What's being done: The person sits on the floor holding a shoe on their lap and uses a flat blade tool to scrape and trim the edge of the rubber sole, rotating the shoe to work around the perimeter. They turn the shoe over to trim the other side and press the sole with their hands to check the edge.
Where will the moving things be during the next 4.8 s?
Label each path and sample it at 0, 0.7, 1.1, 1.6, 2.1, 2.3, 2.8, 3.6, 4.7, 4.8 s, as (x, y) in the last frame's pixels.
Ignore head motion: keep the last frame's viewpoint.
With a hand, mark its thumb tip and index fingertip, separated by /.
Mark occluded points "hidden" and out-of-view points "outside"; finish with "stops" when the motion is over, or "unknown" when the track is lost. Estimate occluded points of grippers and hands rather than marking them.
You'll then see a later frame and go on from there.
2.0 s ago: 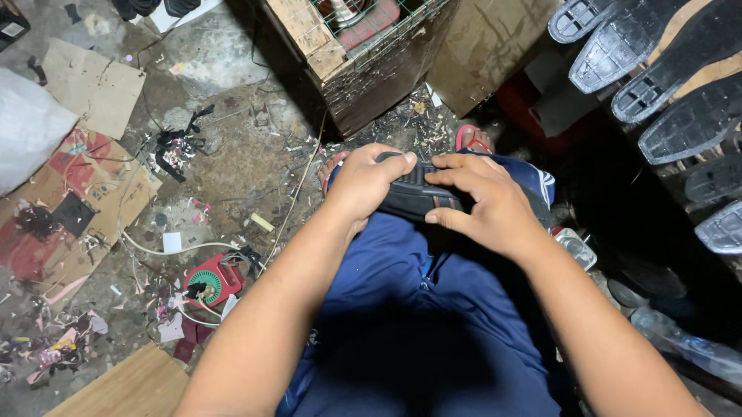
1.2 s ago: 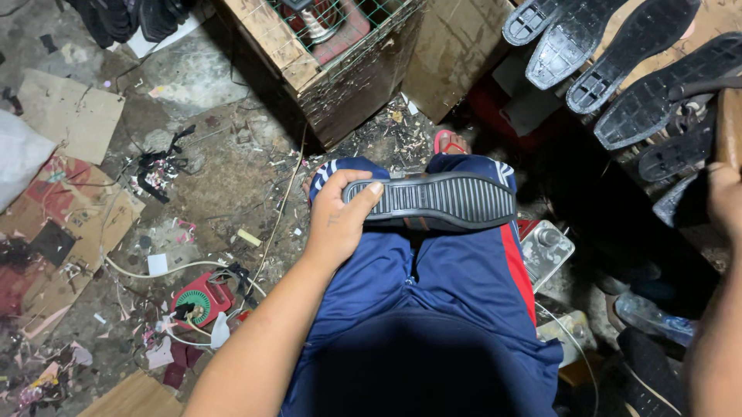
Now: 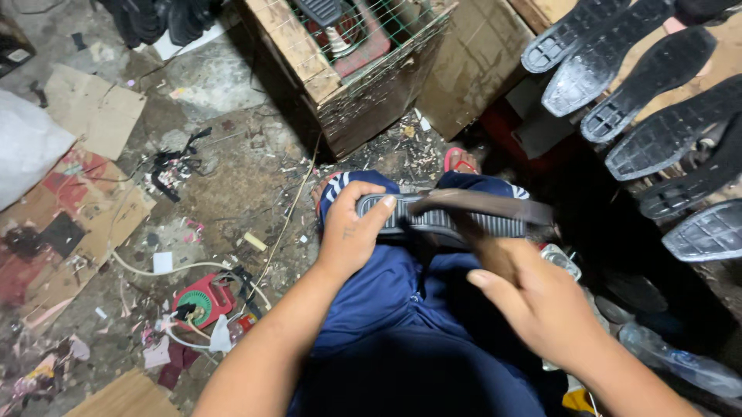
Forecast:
black loafer with brown strap: (427, 218) (440, 225) (446, 228) (448, 230) (442, 225) (439, 225) (445, 224) (404, 249) (394, 252) (390, 253)
wooden-handled cobbler's hammer: (478, 229) (486, 236) (553, 244) (591, 266) (626, 268) (539, 272) (624, 303) (526, 260) (476, 230) (471, 248)
left hand: (390, 202)/(384, 196) (393, 207)/(388, 201) (394, 207)/(387, 201) (392, 208)/(385, 201) (386, 198)/(378, 194) (384, 198)/(376, 192) (392, 200)/(383, 194) (387, 225)/(387, 181) (379, 224)/(383, 191) (382, 222)/(384, 190)
right hand: (481, 284)/(496, 260) (494, 289)/(510, 278) (520, 293)/(531, 299) (572, 295)/(563, 303) (574, 311)/(569, 307) (529, 316)/(538, 309) (518, 297)/(524, 294) (501, 267)/(496, 261) (446, 230)/(450, 237) (436, 240)/(447, 240)

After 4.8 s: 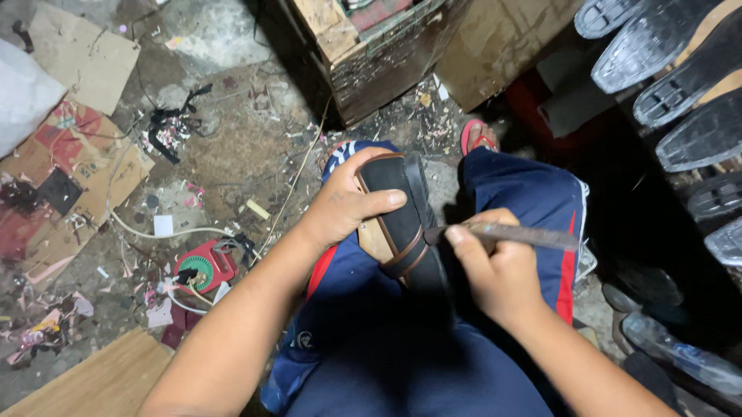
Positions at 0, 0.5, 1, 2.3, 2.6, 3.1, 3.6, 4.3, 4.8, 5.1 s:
black loafer with brown strap: (406, 235) (412, 238) (413, 231) (417, 228) (419, 224) (435, 250) (473, 283) (433, 235) (403, 234) (403, 187)
wooden-handled cobbler's hammer: (499, 236) (491, 194) (506, 187) (490, 178) (502, 189) (583, 263) (635, 312) (570, 274) (536, 294) (481, 245)
left hand: (399, 200)/(402, 164) (400, 209)/(407, 167) (406, 201)/(412, 161) (416, 196)/(422, 160) (422, 188)/(425, 156) (446, 260)/(442, 195) (488, 336)/(476, 243) (455, 313)/(454, 252) (366, 209)/(351, 180) (365, 211)/(386, 209)
right hand: (460, 225)/(470, 225) (453, 204)/(465, 213) (468, 192)/(478, 204) (445, 210)/(468, 200) (448, 203)/(471, 202) (528, 266)/(559, 248) (554, 313)/(567, 301) (557, 284)/(538, 275) (501, 295)/(502, 293) (440, 252)/(451, 257)

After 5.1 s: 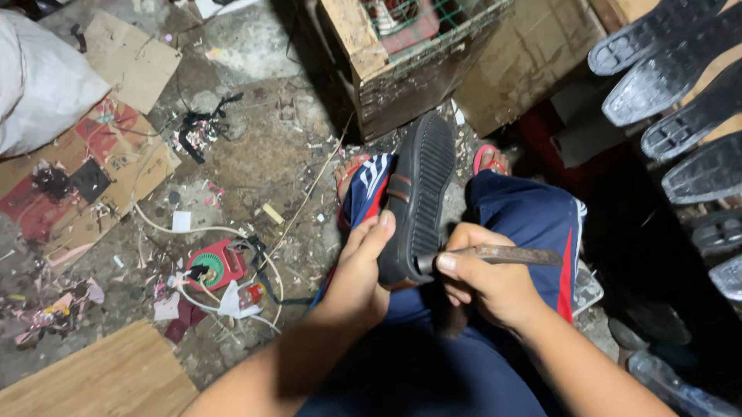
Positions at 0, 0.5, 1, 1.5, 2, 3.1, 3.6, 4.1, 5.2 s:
black loafer with brown strap: (417, 199) (401, 186) (404, 188) (415, 197) (399, 244) (406, 243) (414, 243) (408, 239) (414, 243)
wooden-handled cobbler's hammer: (487, 257) (490, 275) (494, 253) (474, 265) (498, 272) (490, 280) (480, 221) (494, 257) (501, 206)
left hand: (381, 218)/(400, 219) (399, 229)/(375, 189) (406, 226)/(374, 179) (387, 211)/(390, 203) (399, 192)/(413, 181) (402, 190)/(416, 190) (419, 199)/(416, 189) (397, 144)/(429, 161) (419, 152)/(429, 171)
right hand: (448, 261)/(458, 267) (444, 260)/(459, 269) (454, 246)/(467, 257) (428, 274)/(457, 246) (461, 283)/(464, 285) (448, 288)/(466, 283) (440, 253)/(457, 253) (451, 269)/(465, 266) (464, 205)/(480, 209)

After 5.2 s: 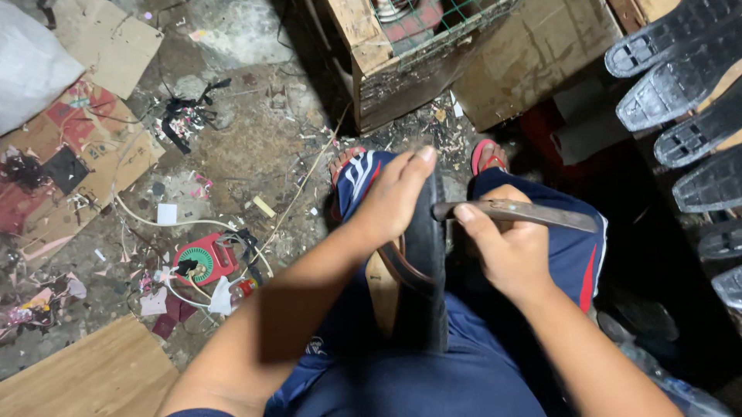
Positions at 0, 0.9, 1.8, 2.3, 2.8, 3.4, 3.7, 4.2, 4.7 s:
black loafer with brown strap: (417, 249) (413, 241) (449, 260) (480, 302) (456, 263) (459, 281) (476, 276) (481, 270) (476, 264)
wooden-handled cobbler's hammer: (510, 213) (505, 213) (568, 244) (649, 341) (592, 339) (615, 331) (608, 331) (652, 327) (591, 282)
left hand: (426, 155)/(434, 173) (406, 140)/(426, 149) (476, 311)/(455, 204) (503, 369)/(470, 248) (467, 321)/(482, 228) (465, 306)/(476, 250) (491, 328)/(517, 237) (497, 326)/(511, 266) (495, 325)/(514, 268)
right hand: (471, 210)/(487, 215) (458, 212)/(473, 218) (539, 250)/(536, 254) (578, 336)/(596, 333) (533, 333)/(547, 324) (566, 324)/(590, 326) (517, 353)/(570, 309) (604, 330)/(607, 320) (533, 299)/(542, 293)

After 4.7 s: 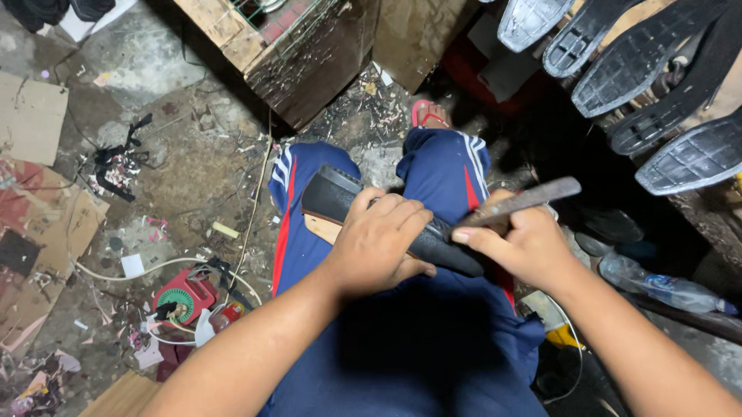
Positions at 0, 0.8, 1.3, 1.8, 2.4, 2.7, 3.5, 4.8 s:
black loafer with brown strap: (397, 224) (386, 234) (386, 232) (387, 234) (392, 250) (373, 186) (391, 186) (394, 180)
wooden-handled cobbler's hammer: (510, 207) (458, 184) (423, 171) (427, 168) (416, 190) (524, 247) (582, 245) (529, 248)
left hand: (431, 276)/(431, 216) (349, 190)/(320, 165) (350, 188)/(324, 165) (349, 192)/(322, 166) (349, 210)/(327, 201) (323, 188)/(286, 164) (336, 188)/(320, 168) (336, 176)/(318, 162)
right hand: (463, 240)/(472, 232) (417, 224)/(436, 213) (393, 218)/(411, 200) (388, 211)/(406, 200) (389, 230)/(394, 220) (472, 262)/(474, 246) (471, 284)/(484, 253) (451, 256)/(469, 241)

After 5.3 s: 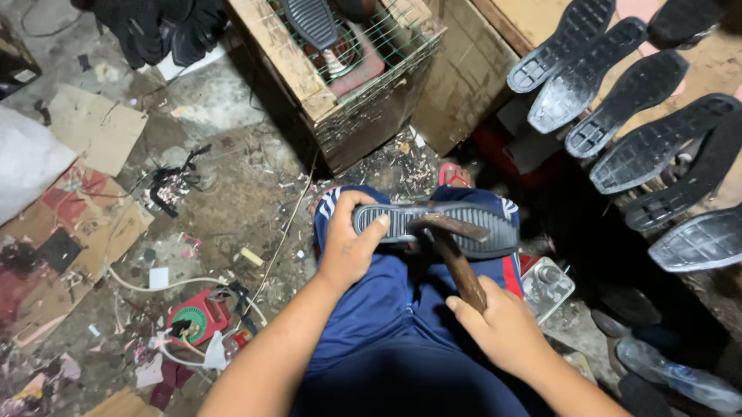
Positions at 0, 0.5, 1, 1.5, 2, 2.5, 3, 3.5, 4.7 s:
wooden-handled cobbler's hammer: (450, 249) (428, 255) (596, 319) (731, 286) outside (559, 273) (655, 302) (513, 290) (504, 266)
left hand: (384, 220)/(373, 206) (367, 214)/(375, 209) (415, 262)/(410, 209) (429, 230)/(432, 207) (424, 245)/(438, 207) (427, 263)/(471, 205) (424, 262)/(469, 204) (430, 255)/(477, 198) (423, 263)/(466, 200)
right hand: (467, 309)/(481, 305) (434, 295)/(443, 286) (485, 307)/(496, 271) (605, 316)/(596, 298) (598, 298)/(599, 278) (547, 301)/(553, 296) (578, 336)/(575, 330) (525, 342)/(532, 339) (518, 305)/(526, 303)

